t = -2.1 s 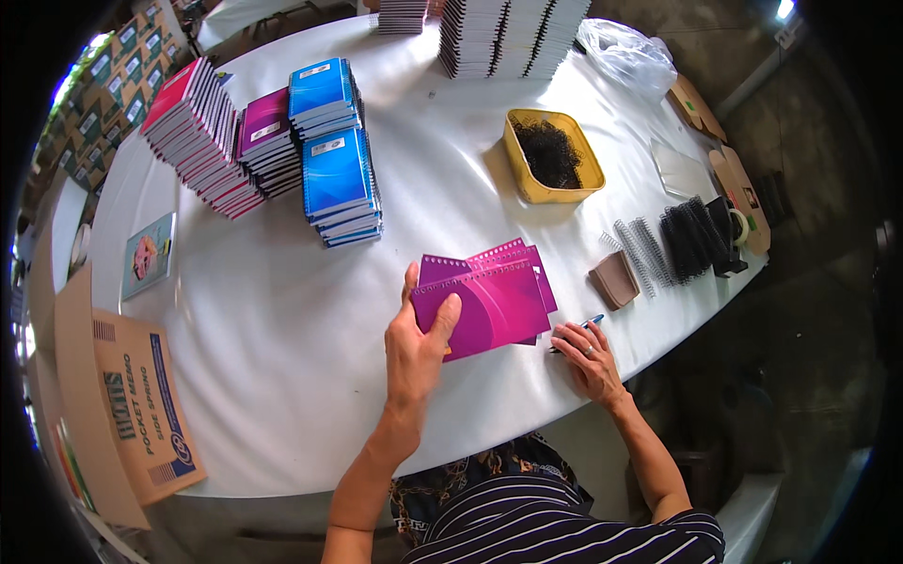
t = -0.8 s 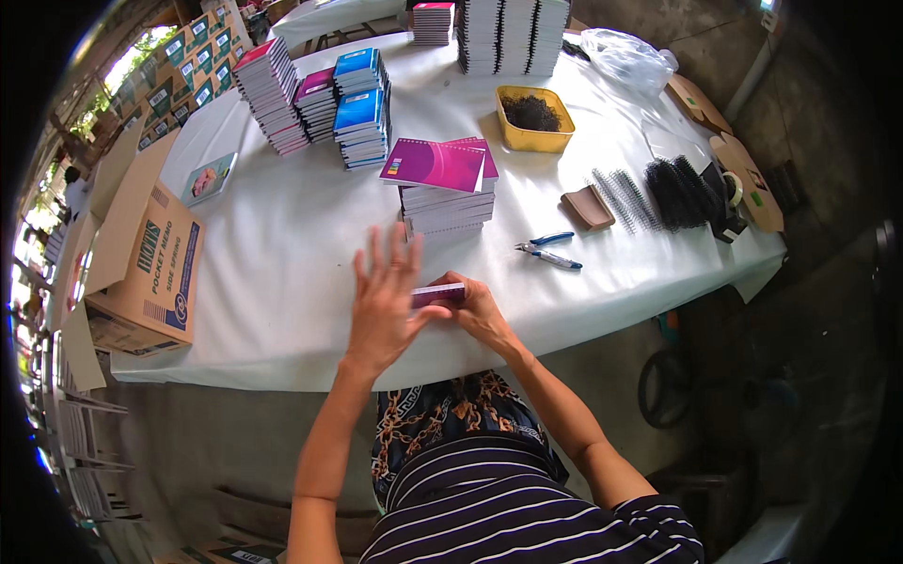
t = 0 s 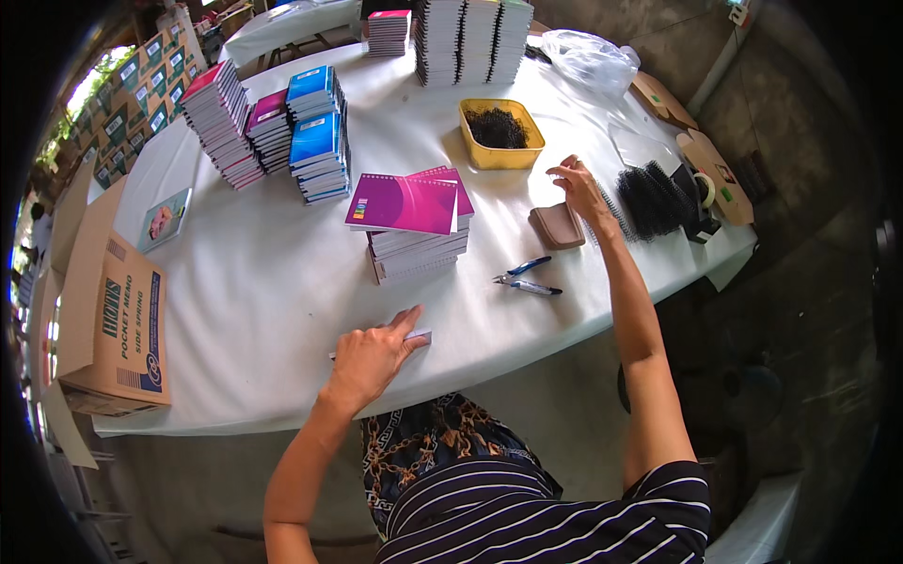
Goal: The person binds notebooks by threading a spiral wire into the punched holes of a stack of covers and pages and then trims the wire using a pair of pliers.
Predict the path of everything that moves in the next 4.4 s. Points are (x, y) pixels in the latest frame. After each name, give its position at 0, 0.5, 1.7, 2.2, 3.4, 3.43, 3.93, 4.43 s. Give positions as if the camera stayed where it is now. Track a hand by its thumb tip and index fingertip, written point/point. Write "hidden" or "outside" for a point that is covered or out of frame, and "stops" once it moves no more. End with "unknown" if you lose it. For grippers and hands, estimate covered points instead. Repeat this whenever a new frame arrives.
brown curved pad: (556, 226) (556, 226) (556, 226) (556, 221) (435, 307) (436, 310) (409, 311) (393, 310)
black spiral wire: hidden (475, 308) (453, 324) (474, 332) (426, 337) (425, 331) (407, 339) (386, 336)
left hand: (424, 345)/(418, 309) (428, 343)/(423, 308) (430, 340)/(434, 298) (428, 362)/(438, 329) (403, 349)/(397, 313) (403, 347)/(397, 311) (391, 340)/(377, 277) (391, 342)/(334, 274)
right hand: (554, 181)/(547, 172) (459, 313)/(452, 301) (447, 332)/(452, 321) (534, 242)/(553, 214) (476, 317)/(443, 308) (487, 313)/(445, 309) (430, 322)/(420, 308) (437, 309)/(412, 310)

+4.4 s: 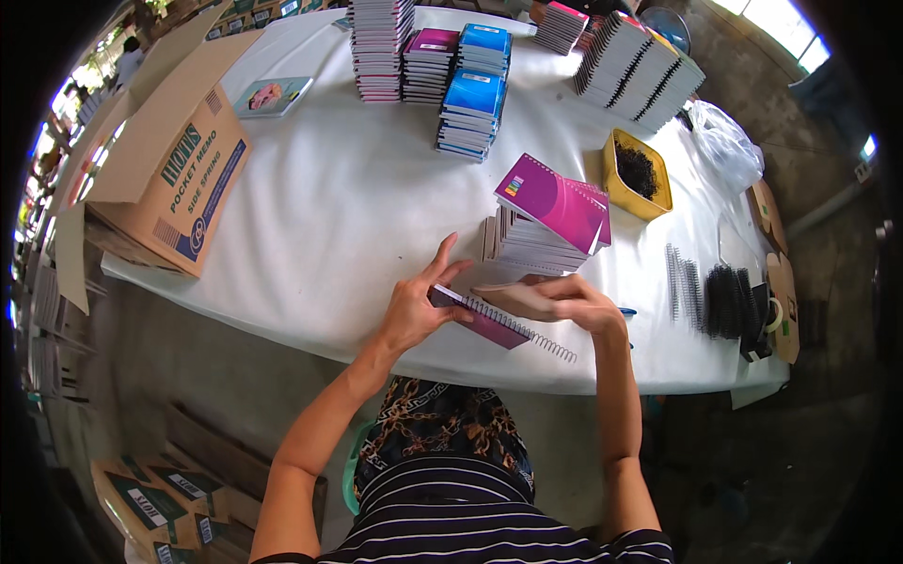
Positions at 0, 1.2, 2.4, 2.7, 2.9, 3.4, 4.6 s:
magenta pocket notebook: (481, 319) (453, 294) (353, 226) (349, 232) stops
magenta pocket notebook: (552, 202) (552, 202) (552, 202) (555, 197) (518, 264) (474, 335) (458, 326)
blue-handled pliers: (625, 316) (609, 316) (573, 322) (601, 321) stops
brown curved pad: (516, 300) (654, 288) stops
black spiral wire: (519, 327) (468, 301) (373, 225) stops
left hand: (475, 321)/(451, 230) (452, 331)/(447, 279) (369, 255)/(362, 209) (432, 272)/(410, 198) (435, 234)/(474, 250) (455, 341)/(461, 275) (498, 338)/(503, 300)
right hand: (548, 316)/(512, 303) (603, 330)/(614, 304) (563, 320)/(575, 298) (578, 252)/(575, 222) (561, 301)/(555, 283) (485, 346)/(493, 334) (662, 251)/(656, 238)

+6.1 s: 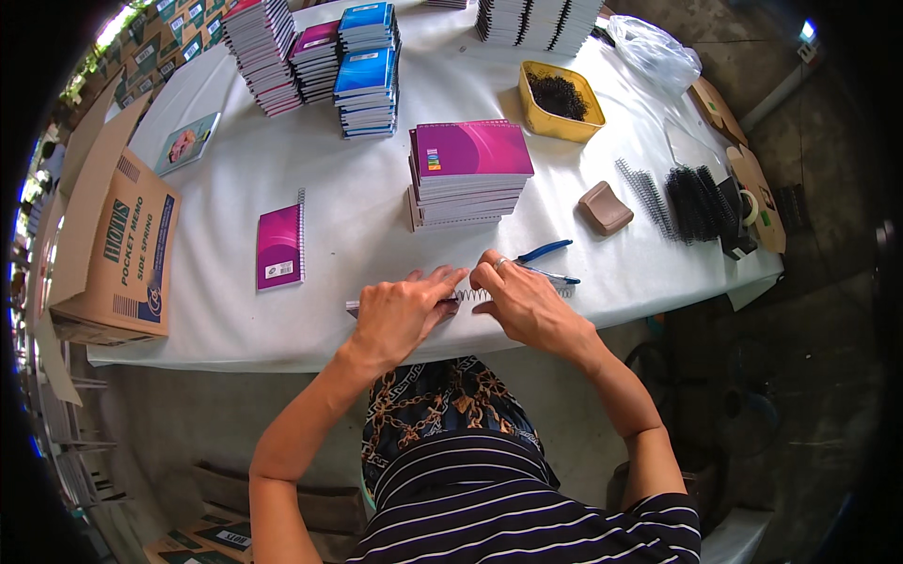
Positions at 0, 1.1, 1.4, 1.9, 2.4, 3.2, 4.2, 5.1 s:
magenta pocket notebook: (404, 305) (371, 320) (405, 302) (404, 297) (397, 297) (405, 292) (371, 274) (308, 270)
blue-handled pliers: (542, 264) (542, 264) (542, 264) (542, 264) (542, 264) (542, 264) (426, 324) (445, 283)
brown curved pad: (604, 209) (460, 294) (461, 275) (434, 280) (437, 271) (400, 274) (579, 221) (579, 221)
black spiral wire: (508, 293) (479, 318) (486, 303) (466, 303) (444, 292) (416, 288) (388, 264) (321, 249)
left hand: (450, 309)/(464, 268) (415, 334)/(425, 284) (420, 314)/(421, 253) (407, 310)/(405, 251) (407, 301)/(361, 220) (399, 297)/(343, 230) (394, 295)/(365, 246) (258, 292)/(280, 218)
right hand: (474, 307)/(477, 285) (477, 303)/(453, 292) (524, 268)/(467, 270) (482, 272)/(442, 271) (442, 276)/(433, 270) (412, 276)/(396, 273) (446, 333)/(431, 296) (394, 275)/(392, 227)

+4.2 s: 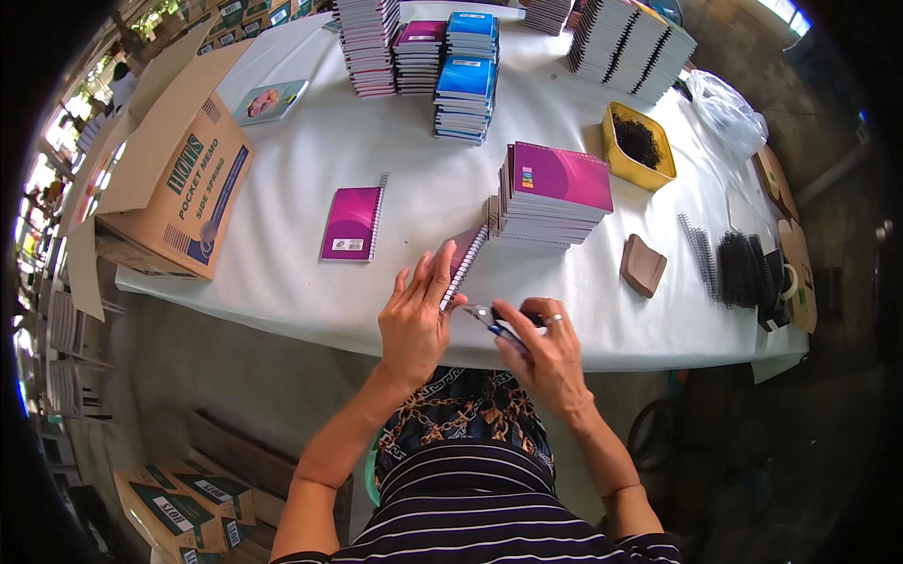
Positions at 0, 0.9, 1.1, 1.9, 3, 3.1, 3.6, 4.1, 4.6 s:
magenta pocket notebook: (451, 268) (401, 248) (368, 201) (353, 219) stops
magenta pocket notebook: (562, 176) (562, 176) (562, 176) (585, 178) (446, 301) stops
blue-handled pliers: (501, 326) (537, 291) (537, 291) (537, 291) (542, 293) stops
black spiral wire: (466, 264) (412, 233) (354, 197) hidden (323, 225) stops
black spiral wire: hidden hidden hidden hidden hidden hidden (681, 236) (542, 289) (552, 303)
left hand: (463, 295)/(449, 241) (340, 257)/(375, 193) (300, 180)/(319, 147) (379, 214)/(369, 174) (498, 306)/(499, 255) (496, 308)/(503, 261) (493, 310)/(497, 260) (497, 307)/(509, 257) (499, 309)/(518, 259)
right hand: (503, 341)/(500, 303) (470, 275)/(477, 229) (383, 226)/(372, 187) (609, 178)/(610, 191) (508, 309)/(515, 283) (626, 249)/(629, 235) (673, 229)/(672, 215) (530, 298)/(527, 280) (521, 309)/(524, 292)

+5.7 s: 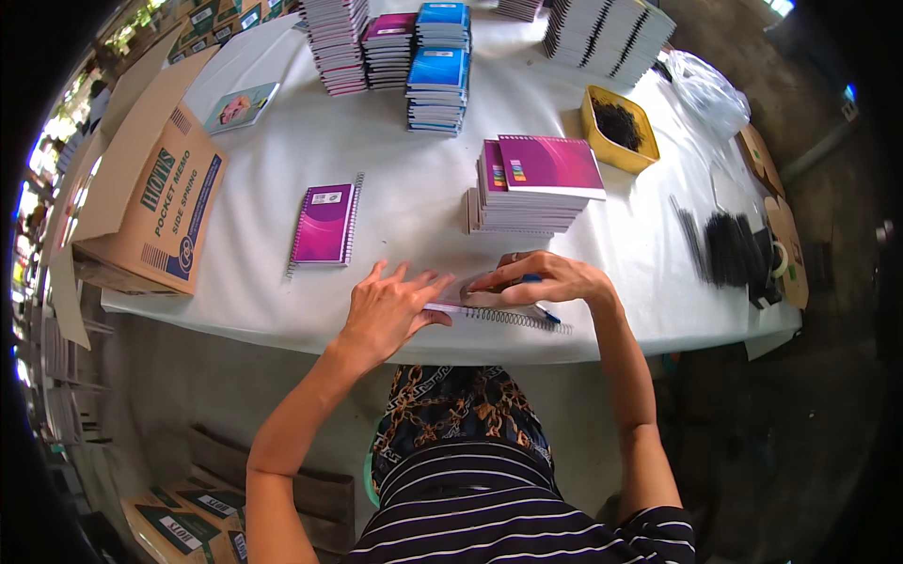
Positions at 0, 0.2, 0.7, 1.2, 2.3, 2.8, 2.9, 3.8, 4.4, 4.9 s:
magenta pocket notebook: (409, 307) (419, 297) (428, 292) (431, 282) (448, 287) (452, 290) (452, 290) (430, 268) (332, 219) (330, 218)
magenta pocket notebook: (550, 165) (550, 165) (550, 165) (550, 165) (550, 165) (550, 165) (550, 165) (550, 165) (550, 165) (562, 183)
blue-handled pliers: (533, 298) (533, 298) (533, 298) (533, 298) (533, 298) (533, 298) (533, 298) (457, 335) (536, 275) (536, 275)
brown curved pad: (494, 293) (495, 287) (497, 274) (480, 267) (450, 263) (580, 264) (611, 253) (615, 260) stops
black spiral wire: (515, 319) (507, 313) (500, 314) (497, 292) (460, 282) (466, 283) (463, 271) (440, 259) (357, 217) (356, 215)
left hand: (439, 324)/(449, 274) (443, 318)/(450, 276) (439, 313)/(436, 269) (433, 291)/(435, 219) (429, 288)/(398, 217) (429, 291)/(436, 251) (431, 290)/(439, 257) (437, 290)/(427, 246) (364, 272)/(343, 222) (435, 249)/(383, 180)
right hand: (503, 302)/(482, 288) (519, 291)/(486, 278) (507, 281)/(472, 271) (492, 271)/(463, 263) (465, 264)/(447, 257) (592, 278)/(584, 253) (595, 279)/(602, 247) (464, 342)/(452, 319) (595, 222)/(604, 201) (585, 189)/(586, 174)

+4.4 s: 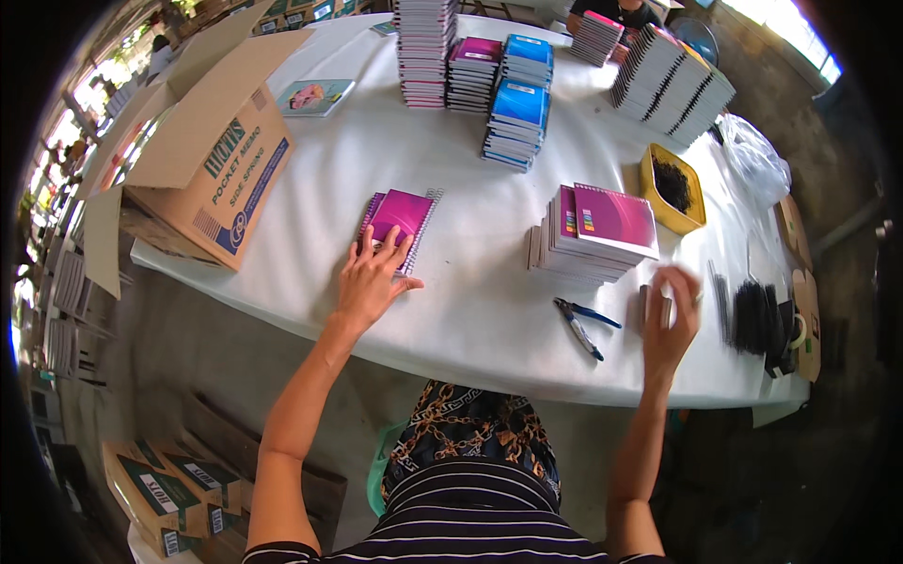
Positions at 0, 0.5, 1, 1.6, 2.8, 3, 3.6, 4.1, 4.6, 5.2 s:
magenta pocket notebook: (615, 219) (623, 238) (518, 326) (505, 328) (506, 320) (506, 322) (504, 325) (489, 342) (481, 324) (499, 327)
brown curved pad: (650, 307) (650, 307) (650, 307) (650, 307) (650, 307) (650, 307) (650, 307) (641, 343) (553, 331) (546, 318)
black spiral wire: hidden hidden hidden (708, 287) (584, 339) (591, 340) (570, 347) (564, 360) (552, 349) (552, 340)
left hand: (418, 286)/(407, 234) (502, 280)/(463, 205) (546, 341)/(537, 257) (540, 344)/(563, 302) (541, 339)/(569, 297) (543, 339)/(569, 298) (540, 345)/(561, 319) (516, 360)/(532, 315) (508, 346)/(515, 298) (503, 334)/(520, 268)
right hand: (645, 277)/(656, 260) (641, 246)/(644, 232) (520, 338)/(529, 327) (707, 283)/(713, 279) (573, 337)/(567, 327) (570, 340)/(571, 323) (568, 351)/(569, 330) (650, 354)/(613, 329) (571, 339)/(544, 321) (581, 318)/(544, 312)

